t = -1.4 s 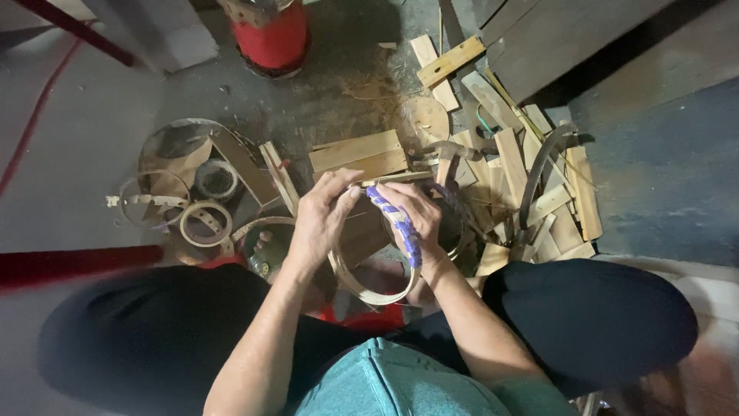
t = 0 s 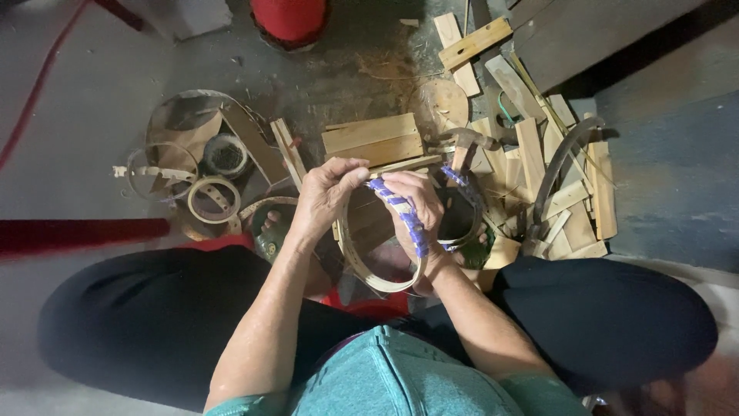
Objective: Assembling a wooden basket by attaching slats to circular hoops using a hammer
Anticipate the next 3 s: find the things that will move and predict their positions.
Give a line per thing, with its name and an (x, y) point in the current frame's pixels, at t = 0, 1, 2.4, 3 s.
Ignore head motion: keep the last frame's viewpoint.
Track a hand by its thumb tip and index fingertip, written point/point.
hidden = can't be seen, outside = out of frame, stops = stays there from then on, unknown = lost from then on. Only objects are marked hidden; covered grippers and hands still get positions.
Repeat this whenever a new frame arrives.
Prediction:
wooden hoop with purple wrapping: (380, 233) (388, 232) (407, 185) (418, 160)
left hand: (366, 173)/(371, 163) (377, 182)/(379, 172) (357, 160)/(347, 162) (278, 152)/(258, 171)
right hand: (373, 191)/(382, 187) (376, 186)/(387, 179) (439, 159)/(446, 130) (464, 135)/(464, 145)

